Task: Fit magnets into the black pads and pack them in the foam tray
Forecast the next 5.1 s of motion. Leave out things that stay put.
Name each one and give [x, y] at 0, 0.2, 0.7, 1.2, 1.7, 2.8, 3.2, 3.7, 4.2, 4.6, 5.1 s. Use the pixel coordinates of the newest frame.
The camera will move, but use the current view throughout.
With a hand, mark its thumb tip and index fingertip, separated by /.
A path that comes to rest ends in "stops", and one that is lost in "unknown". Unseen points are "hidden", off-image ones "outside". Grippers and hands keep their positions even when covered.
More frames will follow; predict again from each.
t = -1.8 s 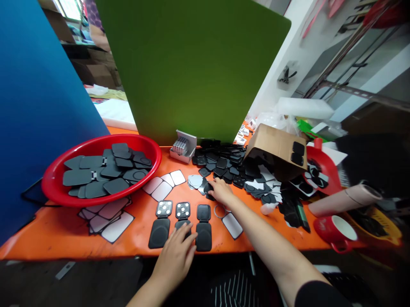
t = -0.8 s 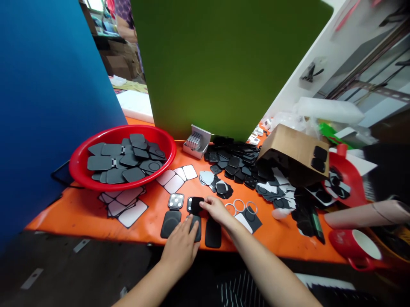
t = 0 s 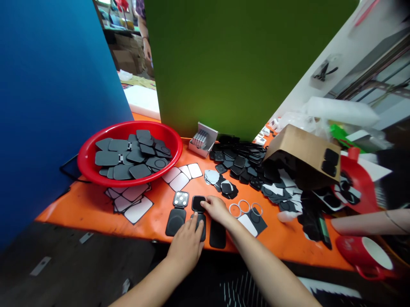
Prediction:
small black square pad: hidden hidden hidden hidden hidden hidden [225, 186] [228, 192] [187, 199] [179, 199] [179, 199]
left hand: [201, 241]/[204, 220] [201, 241]/[204, 221] [201, 242]/[204, 221] [200, 241]/[204, 220] [200, 241]/[203, 221] [200, 240]/[203, 223] [199, 240]/[203, 222] [180, 226]/[183, 216] [175, 221]/[181, 213] stops
right hand: [203, 202]/[205, 207] [202, 202]/[206, 207] [201, 201]/[206, 205] [202, 200]/[206, 205] [202, 199]/[205, 205] [198, 214]/[194, 205] [225, 193]/[222, 187] [228, 193]/[230, 191] [192, 199]/[195, 203] [185, 197]/[188, 202] [184, 196]/[188, 202]

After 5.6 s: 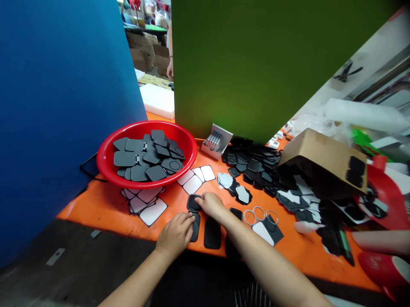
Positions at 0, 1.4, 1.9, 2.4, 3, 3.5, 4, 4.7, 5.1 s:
black hinged case: [193, 217] [194, 220] [211, 246] [197, 220] [200, 217] stops
black hinged case: [213, 229] [213, 229] [213, 229] [214, 236] [213, 221] stops
black hinged case: [234, 234] [234, 234] [234, 234] [234, 234] [234, 234] [238, 253] [230, 228] stops
small black square pad: [212, 206] [212, 206] [212, 206] [212, 219] hidden hidden hidden hidden hidden
small black square pad: [194, 203] [196, 205] [210, 235] hidden hidden hidden hidden hidden hidden
small white glue bottle: [306, 227] [306, 227] [306, 227] [306, 227] [306, 227] [306, 227] [306, 227] [300, 222] [244, 196]
left hand: [190, 226]/[196, 218] [198, 219]/[187, 199] [205, 245]/[203, 250] [195, 215]/[188, 218] [216, 238]/[218, 216] [218, 234]/[218, 213] [221, 237]/[222, 217] [237, 252]/[244, 232] [237, 253]/[243, 231]
right hand: [197, 198]/[201, 203] [267, 235]/[257, 229] [219, 246]/[209, 244] [218, 262]/[209, 237] [217, 211]/[218, 199] [249, 262]/[240, 245] [241, 217]/[241, 207] [315, 219]/[302, 217] [245, 193]/[241, 195]

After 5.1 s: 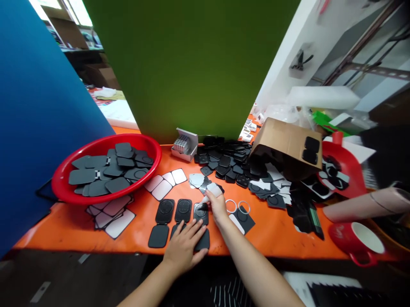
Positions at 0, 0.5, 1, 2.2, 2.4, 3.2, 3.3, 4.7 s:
small white glue bottle: [212, 193] [208, 191] [207, 191] [214, 200] [215, 201] [218, 197] [211, 197] hidden

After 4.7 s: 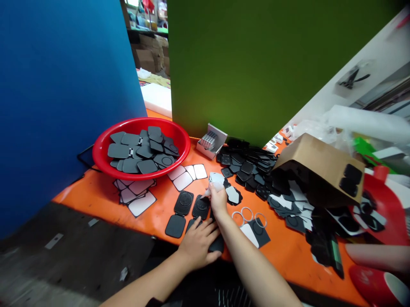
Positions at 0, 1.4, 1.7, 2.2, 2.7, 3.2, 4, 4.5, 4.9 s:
small white glue bottle: hidden [200, 193] [200, 192] [193, 183] [207, 184] [295, 233] [301, 234] stops
silver magnet ring: [262, 219] [262, 219] [262, 219] [262, 219] [262, 219] [262, 219] [266, 219] [252, 214] [218, 211]
left hand: [220, 255]/[224, 229] [182, 225]/[188, 219] [182, 224]/[188, 219] [182, 224]/[188, 219] [182, 225]/[187, 218] [185, 223]/[186, 212] [218, 245]/[224, 237] [216, 243]/[223, 233] [216, 238]/[223, 229]

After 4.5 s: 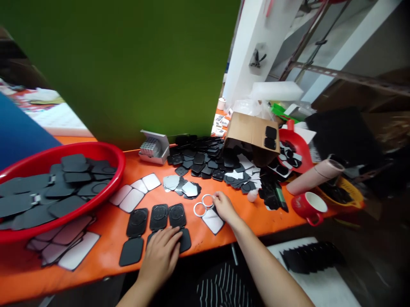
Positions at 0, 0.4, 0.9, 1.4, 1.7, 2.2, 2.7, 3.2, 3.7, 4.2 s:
silver magnet ring: [208, 200] [174, 215] stops
silver magnet ring: [207, 202] [207, 202] [206, 201] [209, 201] [208, 204] [173, 212] [158, 215] stops
silver magnet ring: [200, 210] [200, 210] [200, 210] [201, 213] [198, 215] [156, 249] [152, 242] [148, 235] [131, 224] [133, 222]
left hand: [176, 246]/[182, 234] [175, 242]/[181, 229] [175, 240]/[181, 228] [185, 241]/[190, 225] [194, 214]/[195, 205] [150, 241]/[158, 245] [150, 241]/[156, 230] [139, 240]/[148, 229] [127, 250]/[134, 240] [127, 248]/[134, 240]
right hand: [213, 197]/[211, 199] [178, 205]/[177, 207] [202, 195]/[199, 194] [213, 195]/[211, 196] [212, 198]/[208, 196] [171, 209]/[167, 211] [158, 208]/[159, 211] [149, 232]/[148, 238] [136, 213]/[137, 216] [141, 211]/[142, 213]

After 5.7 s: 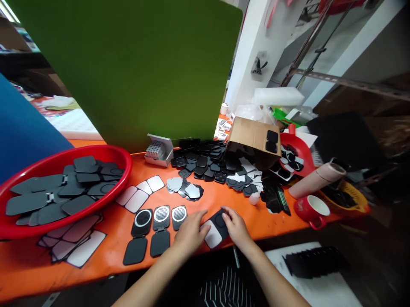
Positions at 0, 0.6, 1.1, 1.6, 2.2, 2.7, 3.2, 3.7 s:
black cover sheet with circle: [222, 222] [199, 231] [211, 200] [179, 237] [179, 218] stops
white backing paper: [212, 235] [192, 244] [138, 195] stops
left hand: [208, 225]/[209, 217] [195, 234]/[197, 230] [139, 197]/[137, 191] [158, 236]/[174, 232] [182, 257]/[189, 241] stops
right hand: [225, 214]/[221, 207] [203, 230]/[198, 234] [222, 201]/[220, 201] [187, 234]/[186, 231] [184, 216]/[185, 217] stops

